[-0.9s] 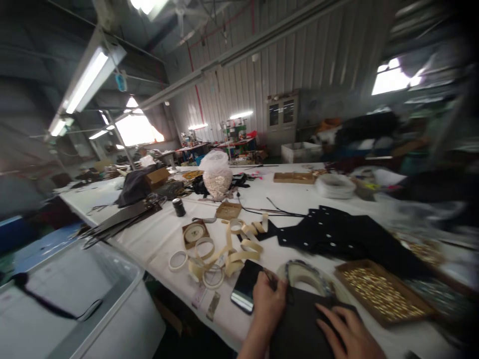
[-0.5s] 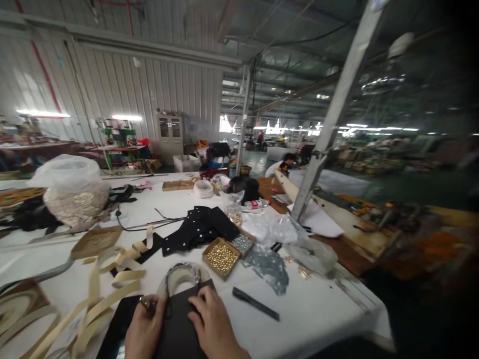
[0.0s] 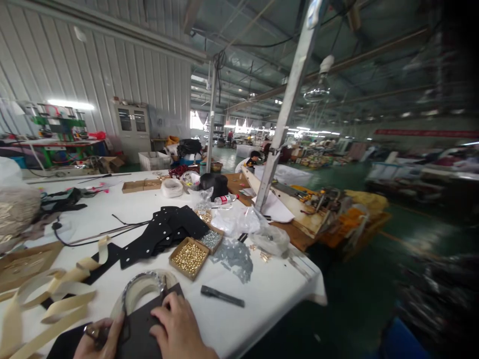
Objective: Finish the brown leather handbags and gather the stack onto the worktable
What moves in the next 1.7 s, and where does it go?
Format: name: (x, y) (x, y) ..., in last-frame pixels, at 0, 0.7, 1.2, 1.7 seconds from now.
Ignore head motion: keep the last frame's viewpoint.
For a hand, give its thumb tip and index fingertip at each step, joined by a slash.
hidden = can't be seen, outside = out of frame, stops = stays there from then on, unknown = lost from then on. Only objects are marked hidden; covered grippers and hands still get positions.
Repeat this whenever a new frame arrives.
dark brown leather handbag: (142, 332) (145, 342) outside outside

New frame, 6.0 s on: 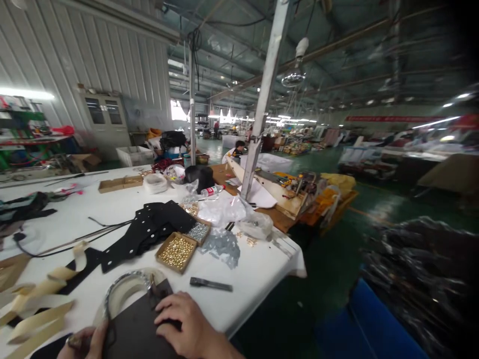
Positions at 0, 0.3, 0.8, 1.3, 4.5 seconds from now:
dark brown leather handbag: (138, 329) outside outside outside (142, 328)
right hand: (157, 333)/(156, 327) (156, 326)/(151, 324) (157, 332)/(153, 320) (156, 333)/(152, 321) (163, 324)/(159, 322)

